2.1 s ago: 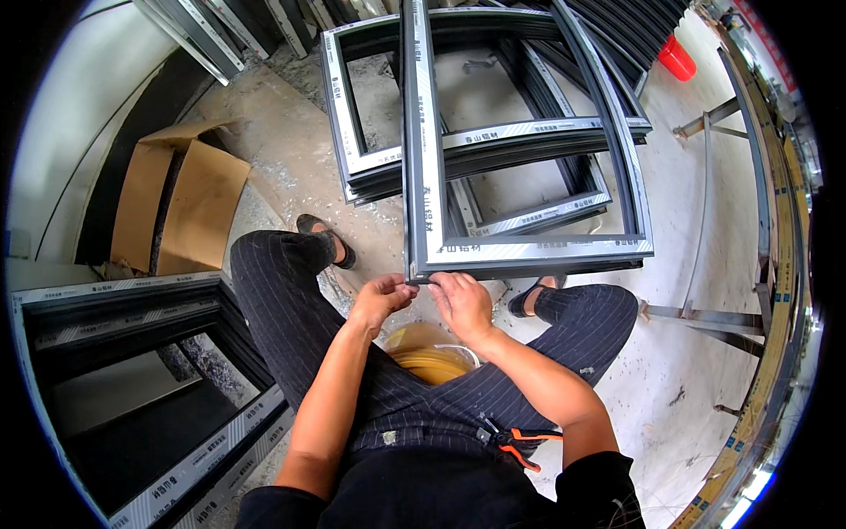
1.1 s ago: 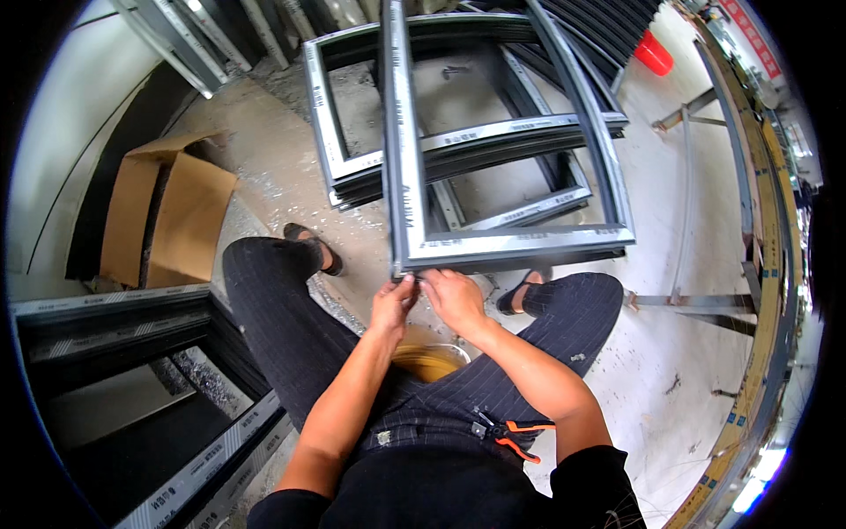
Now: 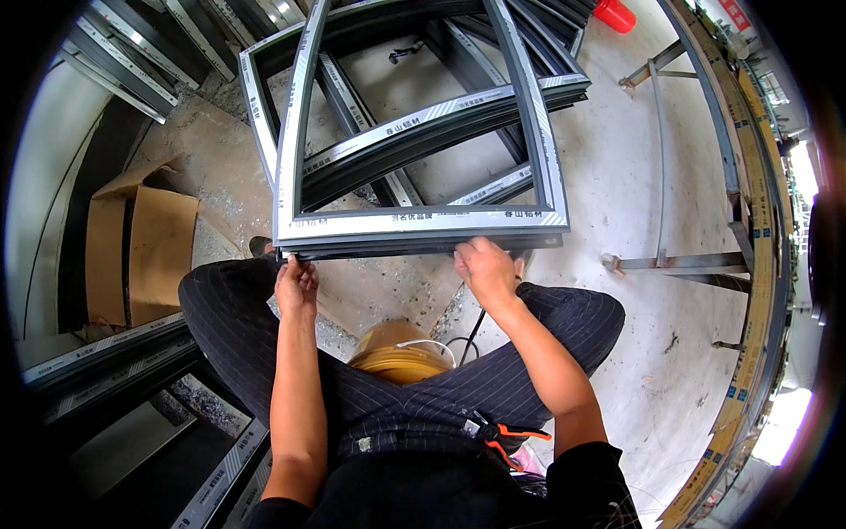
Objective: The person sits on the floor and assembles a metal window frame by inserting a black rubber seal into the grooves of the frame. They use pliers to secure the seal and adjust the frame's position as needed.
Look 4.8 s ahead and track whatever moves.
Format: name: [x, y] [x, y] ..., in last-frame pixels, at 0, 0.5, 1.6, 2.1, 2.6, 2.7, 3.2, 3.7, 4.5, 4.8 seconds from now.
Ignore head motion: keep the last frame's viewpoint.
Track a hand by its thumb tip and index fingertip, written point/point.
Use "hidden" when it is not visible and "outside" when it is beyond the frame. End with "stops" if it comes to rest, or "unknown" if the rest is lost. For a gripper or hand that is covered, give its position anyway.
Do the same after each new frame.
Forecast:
orange-handled pliers: [497, 436] [497, 436] [497, 436] [497, 436] [487, 432] [482, 420] [447, 378] [417, 354] [492, 330] [489, 387]
black rubber seal strip: [383, 253] [371, 268] [339, 279] [339, 283] [336, 287] [333, 288] [331, 289] [328, 287] [336, 284] [346, 281]
long coiled black rubber seal: [471, 339] [467, 347] [542, 335] [462, 311] [458, 311] stops
left hand: [288, 254]/[298, 258] [428, 316]/[429, 302] [415, 288]/[410, 278] [412, 317]/[409, 313] [409, 329]/[405, 326] [409, 329]/[405, 328] [408, 331]/[405, 328] [395, 326]/[392, 320] [419, 311]/[411, 301] [423, 301]/[420, 286]
right hand: [463, 260]/[465, 258] [448, 315]/[448, 307] [638, 221]/[630, 206] [497, 431]/[509, 418] [473, 433]/[478, 404] [488, 401]/[473, 384] [436, 380]/[421, 365] [409, 364]/[403, 346] [481, 313]/[474, 319] [479, 406]/[490, 389]

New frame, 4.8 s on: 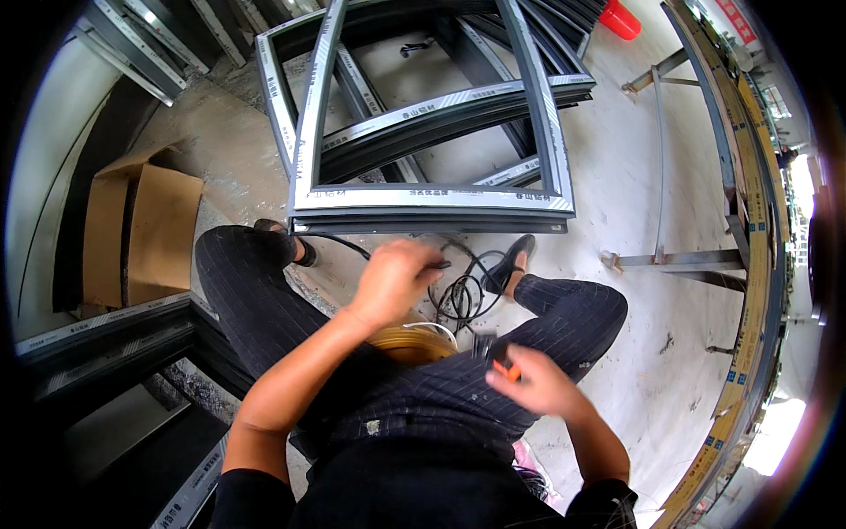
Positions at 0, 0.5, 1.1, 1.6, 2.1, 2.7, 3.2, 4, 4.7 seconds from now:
dark metal window frame with white tape: [431, 87] [431, 87] [431, 87] [431, 87] [443, 88] [445, 85] [453, 88] [443, 91] [447, 92]
orange-handled pliers: [500, 362] [495, 412] stops
black rubber seal strip: [362, 251] [377, 247] [372, 241] [380, 239] [383, 230] [386, 229] [393, 229] [376, 231] [376, 231]
left hand: [438, 274]/[435, 260] [449, 258]/[455, 251] [323, 245]/[329, 249] [312, 234]/[318, 238] [316, 228]/[320, 230] [341, 228]/[342, 230] [361, 228]/[362, 228] [387, 227]/[389, 229] [417, 228]/[414, 230]
right hand: [491, 381]/[500, 366] [500, 352]/[506, 322] [444, 239]/[439, 244] [450, 232]/[444, 243] [459, 227]/[452, 227] [456, 228]/[450, 231] [458, 229]/[452, 235] [452, 234]/[448, 233] [452, 234]/[453, 236]

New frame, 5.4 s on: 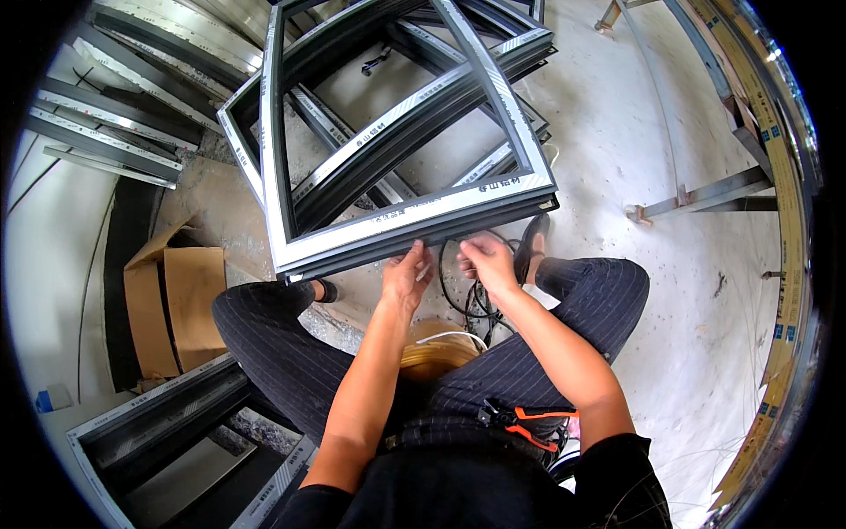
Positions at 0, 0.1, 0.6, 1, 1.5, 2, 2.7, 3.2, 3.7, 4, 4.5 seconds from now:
left hand: [418, 242]/[420, 248] [431, 243]/[432, 252] [429, 254]/[431, 243] [428, 254]/[428, 249] [426, 257]/[426, 248] [427, 266]/[430, 243] [436, 244]/[438, 246] [409, 249]/[412, 255] [409, 249]/[409, 256] [412, 248]/[412, 257] [423, 243]/[423, 252]
right hand: [465, 243]/[464, 247] [452, 244]/[453, 249] [452, 246]/[448, 240] [455, 244]/[455, 244] [456, 243]/[456, 244] [456, 241]/[456, 238] [450, 237]/[452, 241] [444, 239]/[446, 242] [427, 244]/[433, 245] [421, 242]/[423, 245] [447, 234]/[443, 244]

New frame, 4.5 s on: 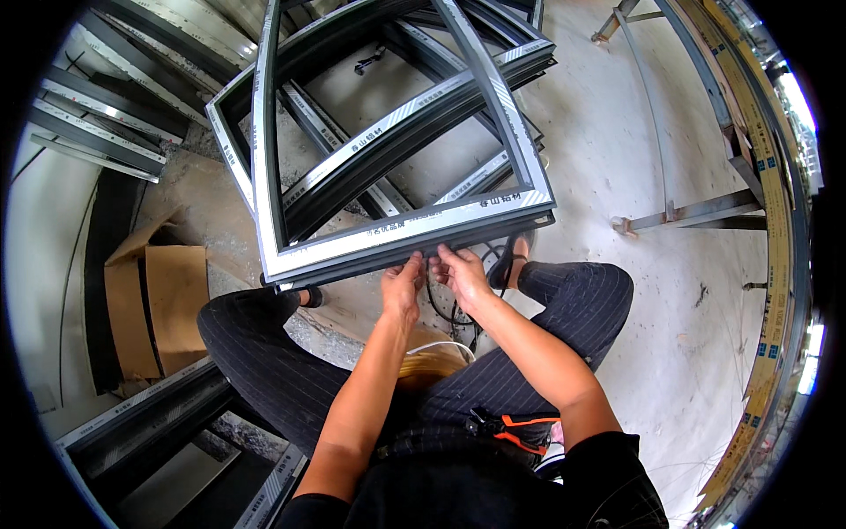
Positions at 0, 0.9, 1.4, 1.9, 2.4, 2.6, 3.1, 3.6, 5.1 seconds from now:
dark metal window frame with white tape: [386, 114] [378, 101] [371, 89] [329, 100] [298, 117] [306, 116] [288, 132] [264, 179] [252, 204]
left hand: [418, 253]/[419, 262] [298, 279]/[302, 291] [345, 290]/[354, 286] [312, 294]/[315, 283] [307, 231]/[290, 228] [341, 225]/[311, 223] [264, 292]/[241, 279] [252, 350]/[230, 341] [239, 284]/[260, 280]
right hand: [444, 245]/[439, 255] [420, 292]/[425, 288] [473, 233]/[474, 190] [346, 280]/[357, 253] [298, 299]/[293, 280] [359, 267]/[357, 254] [412, 229]/[412, 213] [328, 146]/[339, 123] [303, 94]/[298, 100]

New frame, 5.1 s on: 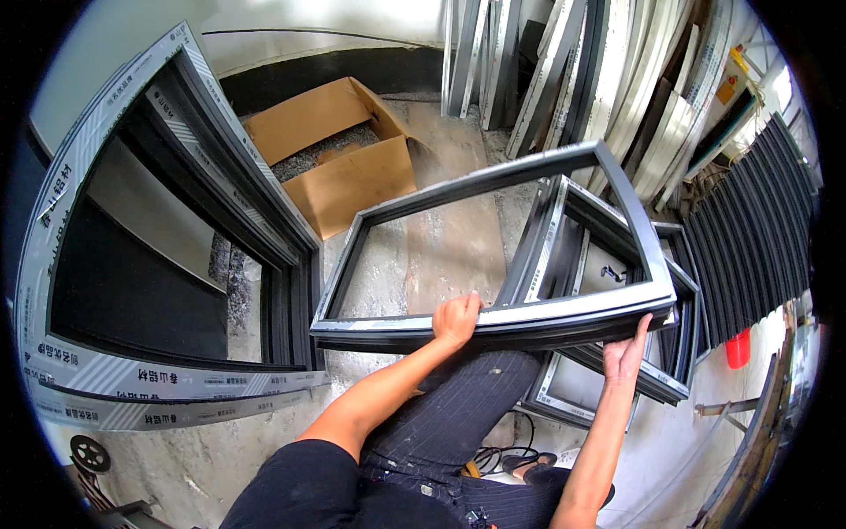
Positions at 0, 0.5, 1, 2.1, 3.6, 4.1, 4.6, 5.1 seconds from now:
dark metal window frame with white tape: [496, 251] [505, 217] [408, 212] [349, 235] stops
orange-handled pliers: outside outside outside outside [473, 490] [588, 447] [615, 470] [652, 507]
long coiled black rubber seal: [505, 447] [505, 447] [505, 447] [505, 447] [481, 455] [554, 441] [615, 445] [639, 455]
left hand: [474, 296]/[476, 309] [432, 290]/[430, 309] [280, 253]/[336, 265] [413, 394]/[426, 377] [526, 369]/[522, 363] [527, 374]/[522, 367] [540, 423]/[520, 454] [536, 300]/[537, 298]
right hand: [650, 318]/[634, 302] [600, 315]/[589, 290] [353, 365]/[356, 308] [503, 506]/[511, 495] [474, 477]/[472, 482] [589, 431]/[586, 433] [625, 465]/[609, 449] [675, 496]/[674, 490]

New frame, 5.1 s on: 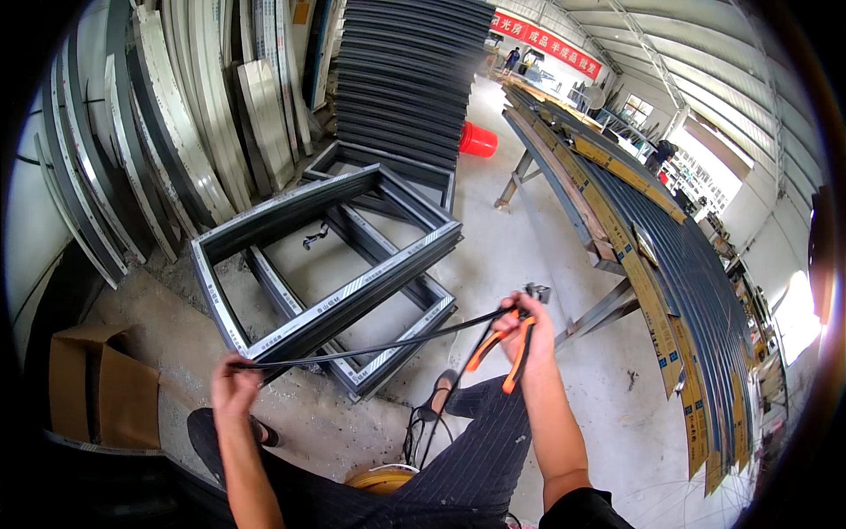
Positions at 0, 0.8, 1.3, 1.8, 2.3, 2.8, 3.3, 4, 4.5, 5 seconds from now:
orange-handled pliers: [516, 331] [382, 390] [355, 340] [344, 334] [349, 309] [324, 358] [321, 352] [316, 353] [372, 356] [364, 359]
long coiled black rubber seal: [423, 341] [363, 433] [351, 395] [343, 382] [345, 378] [330, 388] [321, 384] [323, 388] [332, 395] [307, 414]
left hand: [232, 359]/[232, 357] [314, 357]/[320, 371] [320, 355]/[327, 358] [304, 347]/[307, 347] [311, 357]/[316, 364] [291, 346]/[289, 348] [295, 345]/[291, 342] [293, 349]/[289, 345] [262, 358]/[270, 363] [200, 357]/[204, 355]
right hand: [520, 300]/[511, 300] [358, 366]/[352, 376] [346, 322]/[342, 328] [329, 342]/[327, 335] [338, 311]/[343, 309] [315, 369]/[325, 365] [313, 365]/[327, 361] [318, 365]/[328, 361] [366, 367]/[368, 356] [364, 375]/[359, 361]

